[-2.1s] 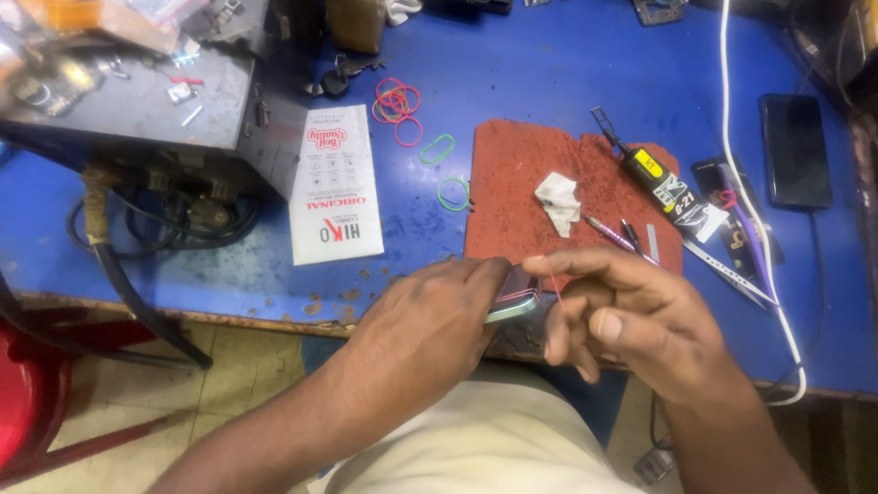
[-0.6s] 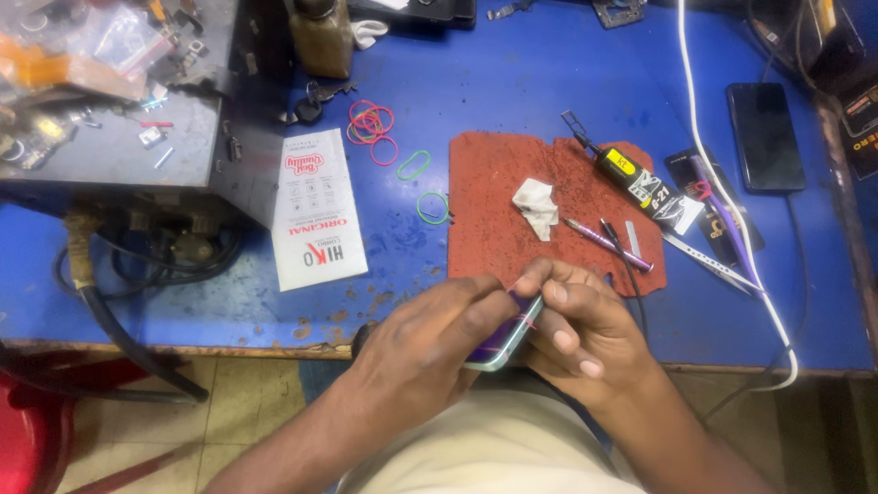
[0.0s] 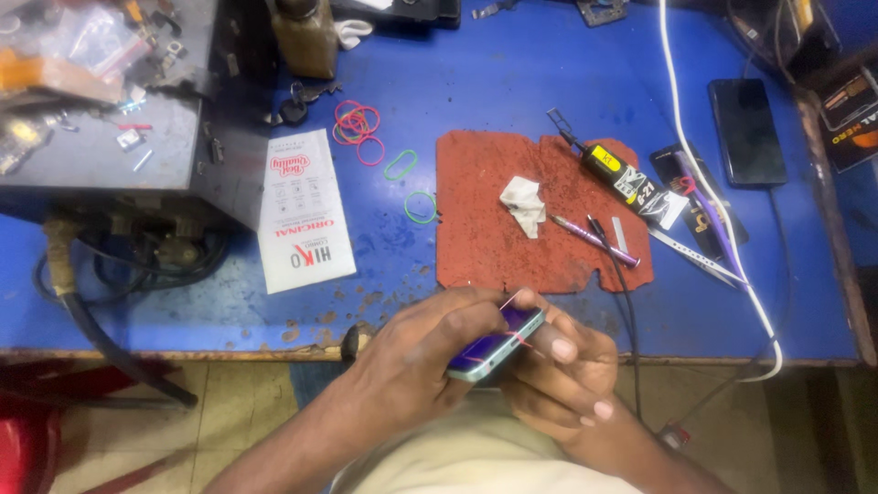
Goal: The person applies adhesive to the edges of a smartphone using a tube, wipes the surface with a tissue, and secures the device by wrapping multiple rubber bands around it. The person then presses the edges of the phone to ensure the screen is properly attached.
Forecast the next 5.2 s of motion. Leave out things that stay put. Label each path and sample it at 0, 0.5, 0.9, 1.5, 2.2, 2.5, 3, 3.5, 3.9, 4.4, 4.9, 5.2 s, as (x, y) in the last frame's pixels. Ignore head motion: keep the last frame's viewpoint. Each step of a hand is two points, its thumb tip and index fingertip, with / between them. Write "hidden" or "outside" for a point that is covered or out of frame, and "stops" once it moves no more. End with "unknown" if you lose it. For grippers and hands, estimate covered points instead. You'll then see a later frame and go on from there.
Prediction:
mint green smartphone: (494, 344) (489, 335) (490, 315) (487, 297) (485, 290) (491, 283) (491, 280) (456, 279) (448, 295) (453, 294) (475, 271) (468, 258)
pink rubber band: (514, 333) (506, 326) (504, 299) (500, 281) (497, 278) (500, 289) (497, 283) (436, 272) (434, 299) (435, 308) (470, 253) (471, 243)
left hand: (477, 357)/(496, 315) (489, 339)/(492, 309) (475, 329)/(485, 289) (471, 314)/(490, 269) (476, 310)/(485, 261) (473, 303)/(491, 256) (484, 296)/(486, 249) (464, 267)/(451, 209) (359, 224)/(416, 207) (357, 237)/(392, 221) (400, 217)/(406, 207) (381, 218)/(385, 217)
right hand: (567, 320)/(524, 303) (569, 324)/(531, 324) (546, 327)/(532, 316) (507, 320)/(513, 308) (500, 314)/(503, 297) (501, 309)/(510, 288) (526, 288)/(535, 267) (490, 315)/(517, 238) (478, 313)/(489, 239) (484, 308)/(483, 241) (559, 268)/(464, 250) (522, 277)/(519, 236)

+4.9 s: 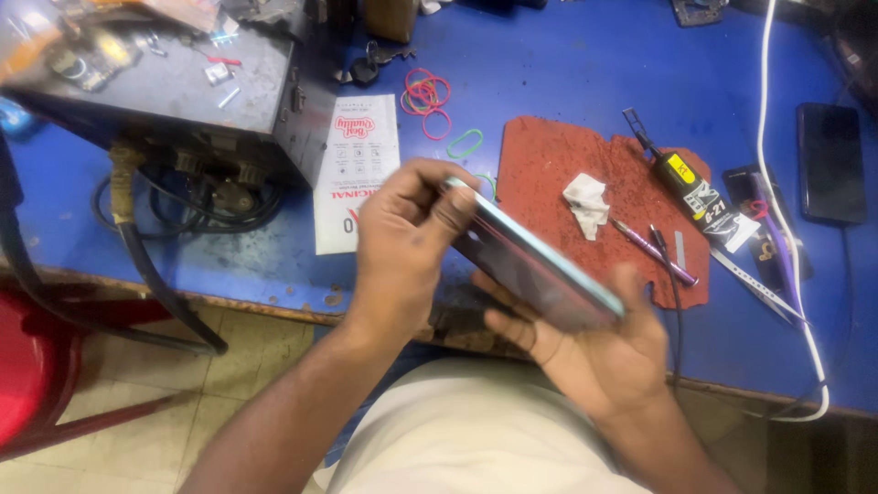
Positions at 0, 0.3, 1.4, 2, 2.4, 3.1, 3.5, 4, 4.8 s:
mint green smartphone: (535, 261) (524, 246) (567, 281) (567, 294) (536, 286) (540, 298) (530, 305) (499, 306) (472, 282)
pink rubber band: (532, 242) (530, 232) (547, 270) (552, 258) (505, 296) (508, 307) (502, 286) (470, 320) (446, 304)
left hand: (468, 195)/(470, 185) (442, 193)/(443, 193) (552, 293)/(547, 266) (555, 272)/(548, 255) (521, 237)/(515, 226) (524, 256)/(518, 242) (550, 293)/(550, 243) (518, 258)/(519, 233) (475, 224)/(460, 207)
right hand: (626, 268)/(523, 238) (579, 273)/(578, 231) (593, 279)/(602, 245) (581, 282)/(583, 250) (588, 277)/(577, 233) (583, 257)/(586, 240) (581, 274)/(586, 254) (560, 255)/(550, 238) (515, 342)/(525, 275)

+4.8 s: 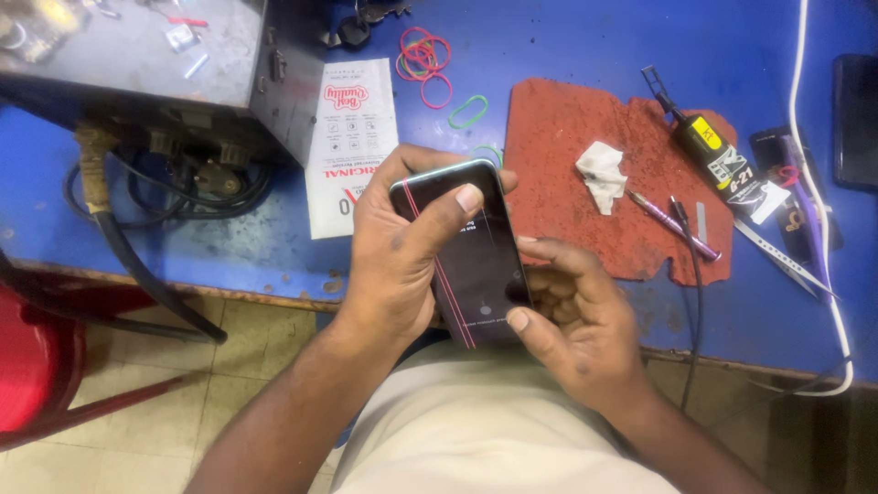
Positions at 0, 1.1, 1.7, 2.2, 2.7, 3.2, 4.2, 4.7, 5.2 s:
mint green smartphone: (472, 255) (463, 269) (483, 281) (491, 280) (485, 276) (491, 273) (409, 279) (398, 284) (402, 290)
pink rubber band: (444, 279) (438, 291) (451, 295) (460, 299) (454, 261) (457, 265) (381, 293) (373, 304) (375, 304)
left hand: (475, 192)/(458, 174) (471, 208)/(460, 187) (492, 230)/(483, 206) (508, 231)/(503, 208) (509, 232)/(515, 203) (517, 271)/(523, 237) (422, 236)/(427, 199) (413, 236)/(422, 204) (422, 243)/(437, 212)
right hand: (517, 318)/(528, 247) (514, 334)/(521, 259) (535, 279)/(536, 279) (548, 282)/(548, 281) (528, 295)/(521, 267) (520, 300)/(516, 273) (515, 184)/(512, 161) (492, 156)/(497, 142) (498, 142)/(512, 131)

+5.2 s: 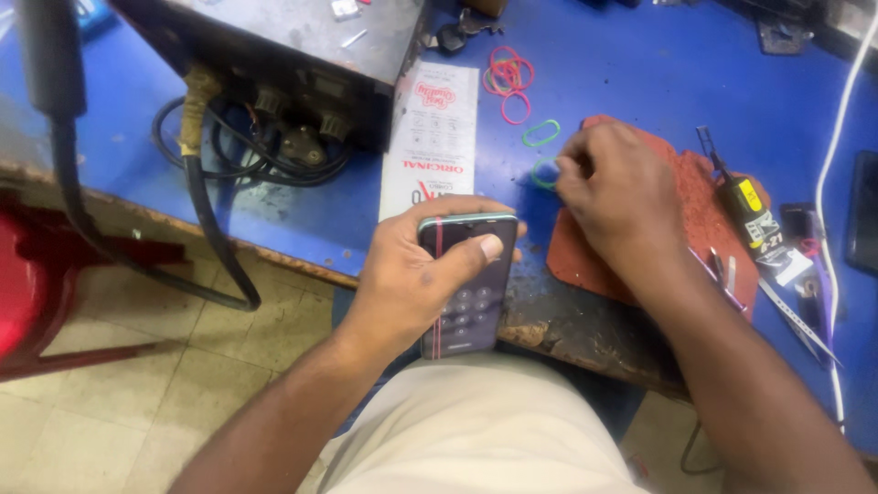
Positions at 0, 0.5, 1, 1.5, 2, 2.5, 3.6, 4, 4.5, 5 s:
mint green smartphone: (466, 285) (493, 293) (506, 293) (486, 255) (534, 135) (578, 209) (550, 297) (542, 295) (520, 263) (477, 265)
pink rubber band: (438, 295) (477, 258) (479, 269) (450, 276) (471, 199) (518, 243) (527, 275) (512, 282) (495, 274) (448, 263)
green rubber band: (546, 174) (588, 231) (586, 257) (512, 262) (580, 185) (585, 203) (577, 293) (562, 299) (547, 259) (501, 267)
left hand: (497, 243)/(512, 216) (527, 274)/(542, 244) (535, 282)/(543, 251) (509, 208)/(482, 183) outside (577, 124)/(577, 81) (595, 278)/(609, 239) (581, 263)/(590, 231) (530, 200)/(543, 170) (499, 240)/(510, 215)
right hand: (558, 165)/(573, 157) (630, 238)/(653, 201) (571, 306)/(573, 206) (525, 359)/(521, 315) (754, 406)/(712, 432) (633, 305)/(603, 237) (598, 279)/(594, 243) (613, 271)/(612, 231) (552, 302)/(564, 255) (546, 138)/(544, 120)

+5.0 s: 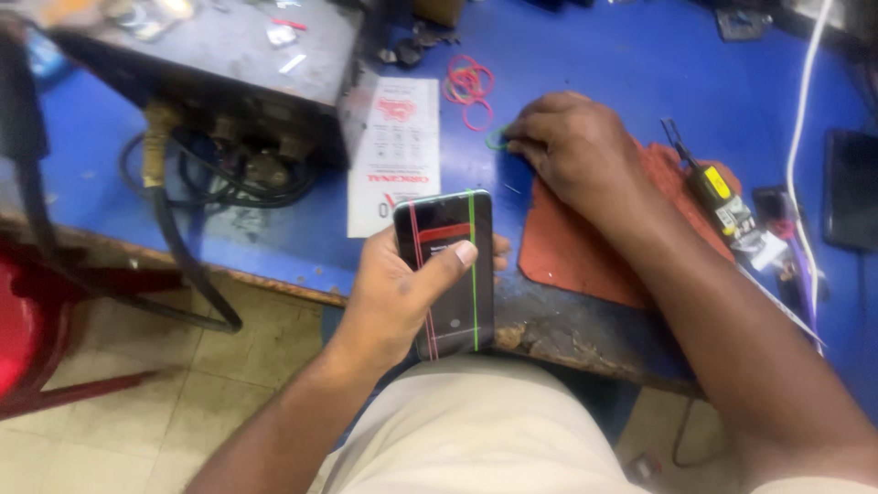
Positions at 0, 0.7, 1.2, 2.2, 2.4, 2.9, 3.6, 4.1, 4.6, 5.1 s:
mint green smartphone: (450, 274) (469, 288) (535, 306) (528, 281) (454, 288) (527, 285) (471, 298) (549, 287) (521, 282) (493, 300)
pink rubber band: (421, 274) (451, 264) hidden hidden (434, 256) (505, 291) (441, 271) (480, 269) (514, 267) (472, 270)
green rubber band: (475, 274) (492, 285) hidden hidden (472, 305) (576, 272) (494, 315) (530, 293) (562, 274) (510, 315)
green rubber band: (499, 139) (574, 255) (513, 310) (514, 295) (528, 253) (597, 267) (548, 269) (569, 274) (531, 289) (540, 278)
left hand: (469, 249)/(480, 223) (495, 284)/(512, 244) (529, 336)/(539, 317) (522, 304)/(525, 276) (493, 273)/(504, 267) (550, 305)/(568, 266) (509, 285)/(533, 272) (544, 309)/(565, 264) (539, 305)/(549, 287) (532, 286)/(544, 277)
right hand: (516, 146)/(513, 128) (600, 238)/(593, 261) (540, 354)/(526, 248) (533, 312)/(553, 249) (627, 264)/(653, 280) (696, 247)/(681, 193) (730, 274)/(711, 318) (599, 288)/(592, 218) (564, 291)/(599, 289) (602, 304)/(641, 328)

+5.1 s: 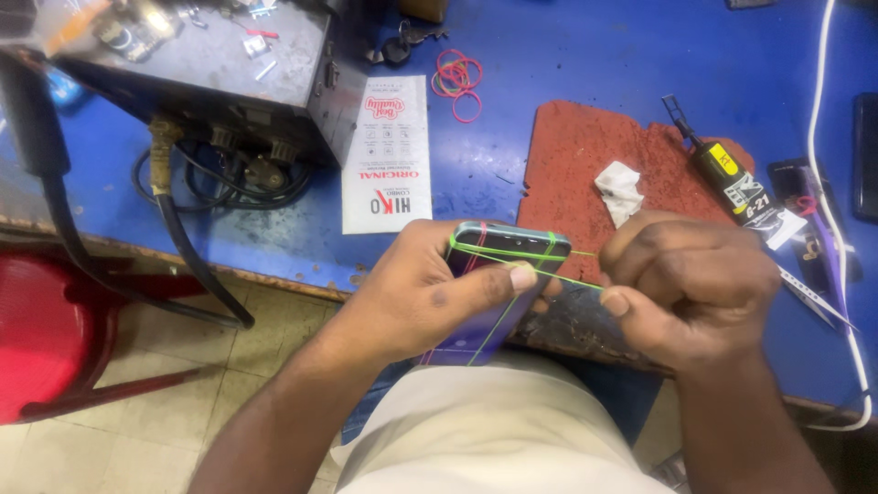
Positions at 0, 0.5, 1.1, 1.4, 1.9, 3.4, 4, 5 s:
mint green smartphone: (491, 291) (507, 295) (558, 292) (472, 253) (467, 248) (521, 327) (541, 282) (541, 291)
pink rubber band: (469, 261) (474, 270) (420, 276) (392, 279) (392, 287) (478, 342) (514, 271) (514, 262)
green rubber band: (509, 306) (530, 310) hidden hidden hidden (543, 337) (590, 269) (556, 305)
green rubber band: (535, 268) (567, 264) (581, 273) (567, 253) (559, 232) (561, 274) (521, 284) (508, 272)
left hand: (528, 276)/(546, 266) (543, 284)/(568, 264) (540, 273)/(568, 218) (523, 251)/(537, 197) (516, 249)/(524, 188) (515, 223)/(574, 244) (556, 287)/(540, 260) (551, 275)/(534, 269)
right hand: (605, 292)/(649, 318) (723, 252)/(720, 297) (586, 297)/(589, 246) (578, 285)/(575, 239) (571, 258)/(575, 228) (599, 279)/(600, 252) (582, 293)/(583, 252) (572, 277)/(579, 250)

